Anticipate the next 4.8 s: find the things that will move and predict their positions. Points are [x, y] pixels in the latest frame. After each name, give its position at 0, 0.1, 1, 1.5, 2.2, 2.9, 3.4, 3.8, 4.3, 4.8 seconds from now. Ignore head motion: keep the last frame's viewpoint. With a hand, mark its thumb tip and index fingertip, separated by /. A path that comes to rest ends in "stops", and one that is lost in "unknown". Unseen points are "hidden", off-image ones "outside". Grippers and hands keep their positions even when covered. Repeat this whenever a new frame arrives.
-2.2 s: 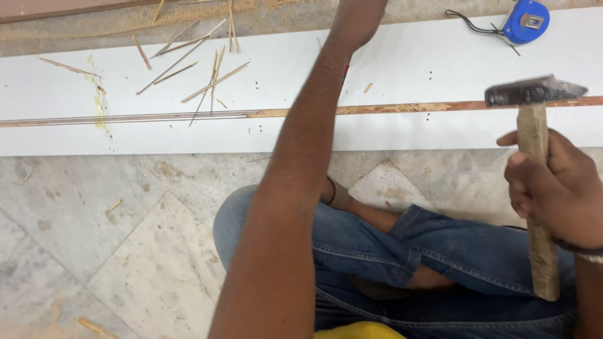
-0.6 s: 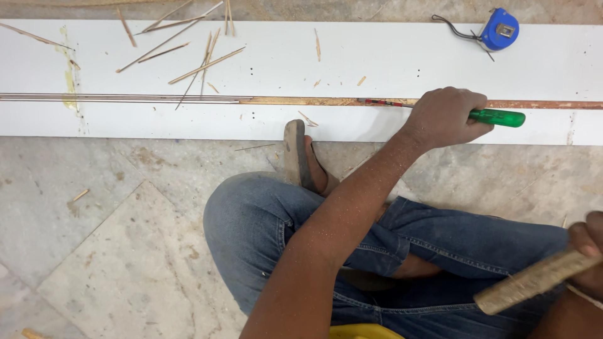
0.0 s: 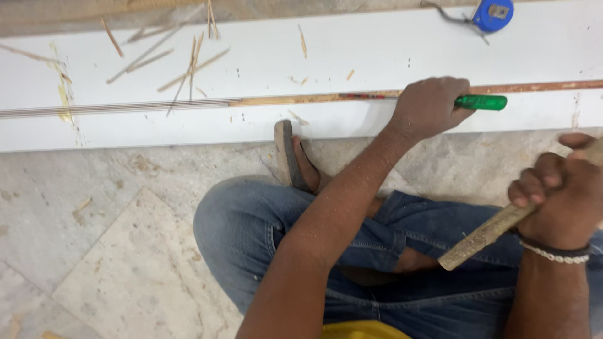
wooden-handled hammer: [542, 193] [529, 171] [513, 175] [555, 176] [528, 177] [493, 170] [569, 242] [582, 231] [598, 218] [583, 196]
green-handled screwdriver: [429, 99] [425, 100] [407, 92] [427, 99] [423, 98] [394, 97] [477, 114] [479, 115] [479, 107] [470, 101]
left hand: [472, 107]/[456, 102] [470, 108]/[454, 103] [458, 98]/[442, 91] [474, 108]/[460, 99] [473, 105]/[454, 98] [443, 100]/[430, 94] [526, 128]/[510, 118] [529, 128]/[512, 116] [529, 114]/[513, 107] [524, 109]/[509, 100]
right hand: [554, 158]/[542, 144] [543, 154]/[527, 143] [516, 154]/[502, 144] [573, 156]/[555, 153] [535, 153]/[520, 147] [505, 150]/[488, 146] outside unknown

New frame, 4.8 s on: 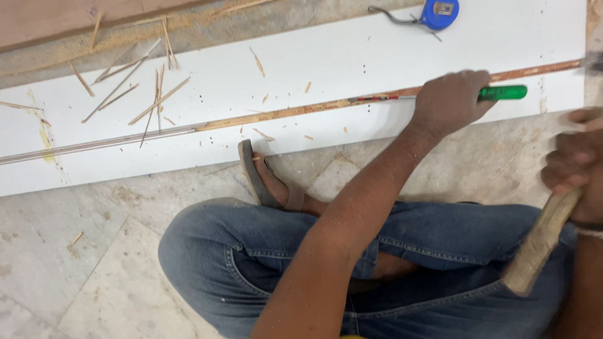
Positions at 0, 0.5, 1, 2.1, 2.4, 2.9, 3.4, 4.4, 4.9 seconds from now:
wooden-handled hammer: [577, 184] [562, 187] [575, 195] [531, 158] [516, 164] [572, 191] [529, 156] [498, 168] [549, 194]
green-handled screwdriver: [441, 95] [429, 98] [442, 97] [413, 97] [400, 100] [421, 104] [414, 99] [399, 95] [406, 100]
left hand: [497, 96]/[481, 89] [479, 99]/[463, 92] [496, 97]/[479, 92] [463, 96]/[444, 93] [451, 100]/[436, 96] [470, 106]/[454, 101] [463, 95]/[445, 95] [448, 92]/[430, 91] [460, 99]/[440, 98]
right hand: [586, 148]/[574, 157] [577, 133]/[558, 124] outside/[587, 134] [529, 133]/[516, 124] [524, 132]/[511, 129] [601, 144]/[580, 133] [524, 136]/[512, 130] [500, 151]/[491, 134] [576, 139]/[558, 137]

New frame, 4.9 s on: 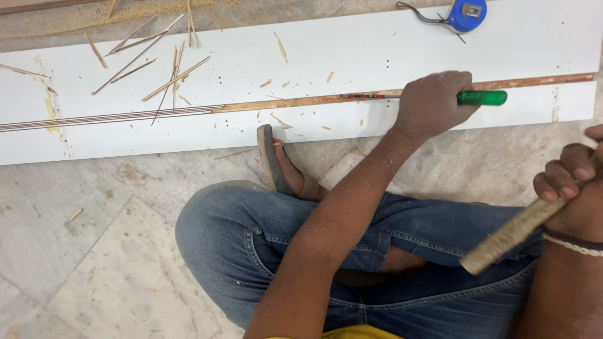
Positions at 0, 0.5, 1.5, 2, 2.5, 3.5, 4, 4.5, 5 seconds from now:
wooden-handled hammer: [561, 198] [543, 166] [567, 186] [564, 179] [582, 220] [585, 214] [565, 171] [568, 166] [579, 186]
green-handled screwdriver: [426, 97] [410, 97] [465, 100] [445, 96] [464, 98] [464, 94] [464, 86] [447, 96] [405, 92]
left hand: [480, 100]/[460, 97] [465, 101]/[450, 96] [520, 106]/[497, 99] [502, 103]/[484, 98] [517, 104]/[498, 97] [510, 98]/[490, 95] [518, 81]/[490, 84] [499, 97]/[481, 94] [461, 89]/[438, 92]
right hand: [592, 146]/[575, 143] [541, 146]/[524, 138] [586, 185]/[576, 191] [569, 166]/[552, 162] outside outside [602, 167]/[585, 158] outside/[596, 155] [584, 154]/[579, 141]

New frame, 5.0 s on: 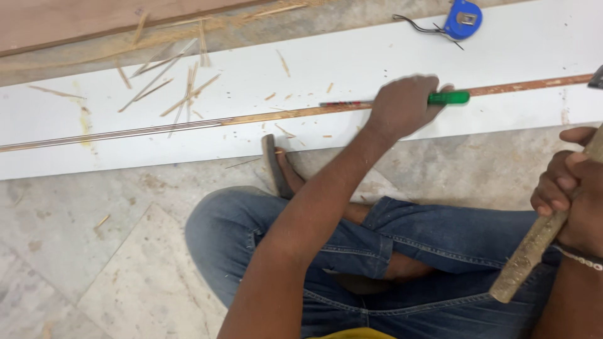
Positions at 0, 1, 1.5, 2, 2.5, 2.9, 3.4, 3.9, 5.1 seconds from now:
wooden-handled hammer: [570, 188] [502, 160] [435, 205] [389, 207] [402, 196] stops
green-handled screwdriver: [398, 101] [376, 98] [313, 67] [246, 88] [242, 84] [258, 75] [294, 89] [318, 136] [426, 91]
long white grooved board: [222, 112] [222, 112] [222, 112] [222, 112] [249, 114] [271, 110] [284, 132] [284, 118] [284, 118]
left hand: [450, 96]/[430, 100] [415, 93]/[403, 96] [334, 58]/[328, 68] [289, 62]/[276, 60] [283, 63]/[278, 45] [296, 51]/[281, 48] [342, 76]/[337, 55] [368, 152]/[360, 133] [456, 112]/[455, 112]
right hand: [574, 157]/[568, 144] [502, 137]/[492, 135] [413, 167]/[413, 162] [378, 213]/[359, 185] [376, 162]/[374, 114] [377, 154]/[376, 117] [446, 154]/[454, 117] outside [527, 115]/[531, 109]

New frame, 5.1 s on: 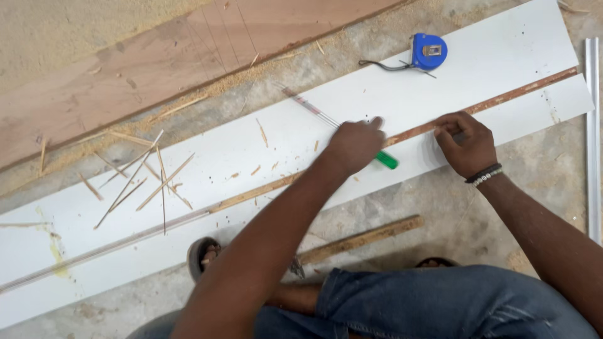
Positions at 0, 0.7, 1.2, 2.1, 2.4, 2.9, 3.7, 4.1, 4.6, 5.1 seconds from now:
wooden-handled hammer: [349, 243] [349, 243] [332, 235] [545, 281] [480, 297] [455, 329] [443, 306] [569, 322] [479, 290] [495, 293]
green-handled screwdriver: [339, 127] [189, 181] [327, 208] [340, 185] [339, 189] [339, 187] [340, 184] [350, 169] stops
left hand: [372, 142]/[372, 142] [252, 177]/[238, 165] [384, 219]/[362, 203] [408, 194]/[384, 193] [393, 190]/[373, 197] [392, 188]/[369, 194] [400, 192]/[372, 194] [403, 167]/[376, 177] [391, 156]/[374, 168] [392, 161]/[374, 174]
right hand: [437, 131]/[440, 124] [355, 243]/[342, 199] [337, 224]/[336, 206] [553, 234]/[527, 219] [460, 299]/[462, 265] [412, 326]/[419, 305] [435, 307]/[420, 289] [597, 285]/[584, 291] [483, 283]/[465, 257] [475, 272]/[463, 254]

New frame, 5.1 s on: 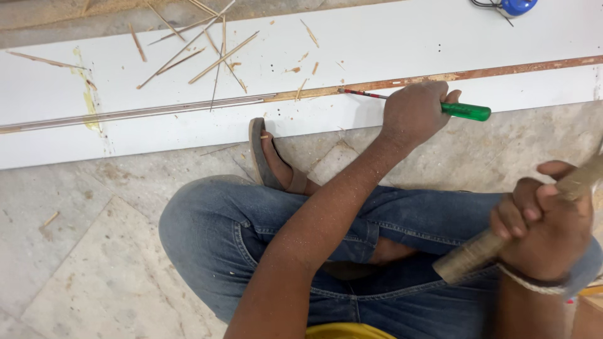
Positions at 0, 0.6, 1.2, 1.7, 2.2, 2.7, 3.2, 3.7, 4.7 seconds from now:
wooden-handled hammer: [551, 202] [536, 184] [574, 158] [562, 160] [564, 193] [565, 223] [573, 121] [564, 166] [529, 121]
green-handled screwdriver: [416, 103] [414, 110] [418, 94] [427, 89] [433, 77] [433, 74] [424, 79] [425, 70] [410, 70]
left hand: [461, 97]/[436, 110] [427, 120]/[426, 116] [432, 101]/[430, 96] [438, 93]/[439, 86] [441, 83]/[438, 77] [439, 75]/[433, 73] [432, 78]/[427, 76] [427, 74]/[423, 70] [421, 70]/[416, 66]
right hand: [536, 185]/[524, 174] [535, 186]/[523, 180] [560, 153]/[543, 142] [560, 153]/[545, 137] unknown

